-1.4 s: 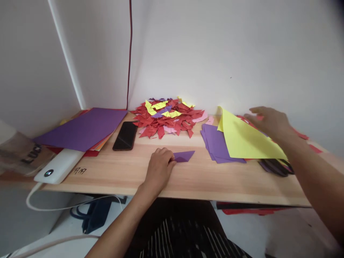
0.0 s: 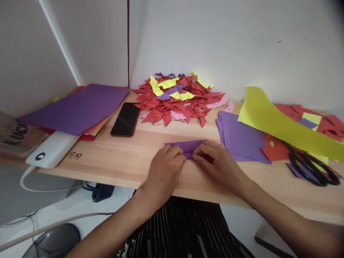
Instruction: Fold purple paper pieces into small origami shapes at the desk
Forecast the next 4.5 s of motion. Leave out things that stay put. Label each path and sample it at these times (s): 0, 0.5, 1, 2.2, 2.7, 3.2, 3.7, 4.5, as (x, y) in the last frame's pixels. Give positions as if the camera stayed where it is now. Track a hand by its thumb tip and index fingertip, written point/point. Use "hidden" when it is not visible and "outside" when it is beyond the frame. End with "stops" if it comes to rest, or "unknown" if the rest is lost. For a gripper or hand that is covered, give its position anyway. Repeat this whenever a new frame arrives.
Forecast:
left hand: (185, 160)/(185, 164) (185, 165)/(189, 161) (185, 166)/(189, 162) (181, 172)/(186, 165) (181, 170)/(188, 162) (181, 171)/(188, 162) (181, 172)/(188, 163) (183, 161)/(185, 159)
right hand: (195, 155)/(196, 160) (195, 155)/(197, 160) (195, 155)/(197, 159) (198, 172)/(190, 160) (197, 171)/(191, 158) (196, 174)/(190, 158) (197, 174)/(191, 158) (197, 157)/(191, 157)

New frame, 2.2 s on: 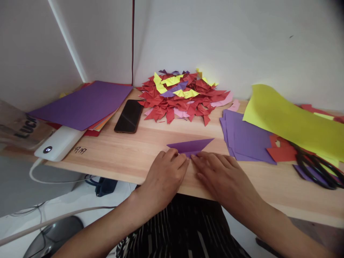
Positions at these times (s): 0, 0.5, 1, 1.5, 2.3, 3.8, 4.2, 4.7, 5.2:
left hand: (182, 170)/(187, 162) (183, 168)/(190, 159) (183, 168)/(190, 160) (182, 169)/(190, 160) (185, 158)/(187, 156) (183, 157)/(189, 151) (182, 159)/(189, 151) stops
right hand: (199, 170)/(192, 158) (199, 169)/(193, 155) (197, 171)/(191, 155) (198, 172)/(193, 155) (199, 154)/(193, 155) (196, 144)/(199, 150) (196, 143)/(198, 149) (196, 144)/(198, 148) (204, 145)/(192, 140)

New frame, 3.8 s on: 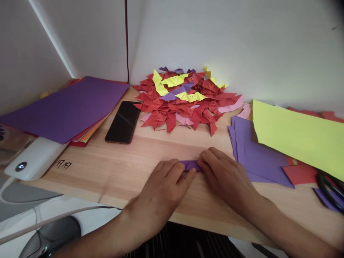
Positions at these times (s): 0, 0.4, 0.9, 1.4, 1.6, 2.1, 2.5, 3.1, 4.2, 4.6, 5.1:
folded purple paper: (190, 166) (191, 165) (191, 164) (194, 164) (193, 163) (196, 167) (201, 173) (198, 174) (200, 177) (196, 177) (196, 178)
left hand: (186, 178)/(193, 170) (184, 179)/(192, 169) (185, 182)/(194, 170) (183, 181)/(192, 169) (184, 182)/(193, 168) (185, 186)/(193, 170) (198, 198)/(201, 174) (195, 200)/(201, 174) (195, 205)/(199, 182) (193, 207)/(197, 182) (192, 208)/(198, 183)
right hand: (201, 161)/(204, 168) (202, 159)/(204, 167) (201, 160)/(203, 165) (211, 162)/(196, 154) (199, 183)/(189, 161) (195, 195)/(198, 165) (202, 199)/(203, 169) (194, 204)/(194, 171) (207, 203)/(205, 172) (197, 206)/(195, 173) (197, 207)/(195, 175)

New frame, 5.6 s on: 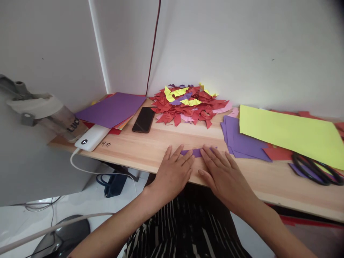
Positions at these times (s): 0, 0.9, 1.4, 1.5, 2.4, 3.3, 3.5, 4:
folded purple paper: (197, 153) (197, 154) (191, 173) (190, 173) (194, 134) (204, 126) (206, 131) (198, 134)
left hand: (191, 169)/(195, 158) (191, 172)/(195, 161) (185, 184)/(189, 182) (185, 183)/(189, 182) (194, 131)/(193, 132) (195, 126)/(199, 127) (201, 131)/(203, 130) (194, 131)/(196, 135)
right hand: (200, 171)/(200, 152) (203, 175)/(201, 156) (200, 183)/(194, 175) (199, 181)/(194, 177) (198, 129)/(199, 134) (211, 117)/(206, 130) (205, 125)/(210, 133) (201, 131)/(200, 136)

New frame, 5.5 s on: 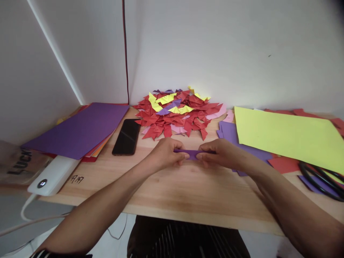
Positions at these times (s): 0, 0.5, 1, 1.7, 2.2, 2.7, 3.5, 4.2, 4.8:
folded purple paper: (191, 154) (193, 154) (192, 160) (193, 155) (191, 154) (192, 152) (188, 142) (186, 142) (191, 145)
left hand: (188, 157)/(182, 162) (186, 156)/(181, 161) (192, 158)/(189, 165) (189, 154)/(187, 160) (187, 158)/(179, 164) (186, 155)/(179, 163) (184, 144)/(188, 148) (182, 145)/(189, 142) (183, 148)/(192, 152)
right hand: (198, 157)/(206, 165) (203, 156)/(208, 163) (192, 154)/(206, 162) (195, 155)/(200, 161) (194, 155)/(206, 163) (201, 151)/(214, 160) (199, 143)/(197, 142) (198, 146)/(195, 146) (196, 144)/(197, 146)

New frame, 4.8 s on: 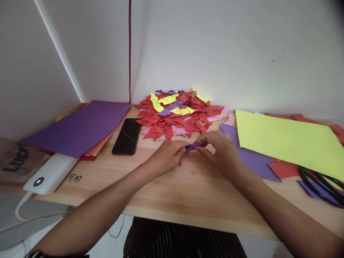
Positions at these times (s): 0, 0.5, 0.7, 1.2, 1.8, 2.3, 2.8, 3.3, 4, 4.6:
folded purple paper: (192, 146) (193, 149) (193, 150) (192, 151) (190, 148) (182, 156) (188, 156) (191, 154) (195, 153) (191, 153)
left hand: (184, 149)/(193, 154) (188, 155)/(190, 159) (191, 156)/(194, 160) (188, 152)/(192, 155) (194, 147)/(191, 146) (194, 147)/(194, 147) (189, 151)/(189, 152) (189, 154)/(187, 154) (188, 164)/(192, 154) (188, 165)/(190, 155)
right hand: (197, 146)/(198, 148) (196, 147)/(199, 148) (197, 146)/(198, 144) (197, 147)/(196, 150) (193, 146)/(201, 156) (195, 152)/(190, 149) (195, 152)/(194, 156) (194, 153)/(193, 155) (197, 163)/(197, 153) (195, 165)/(192, 153)

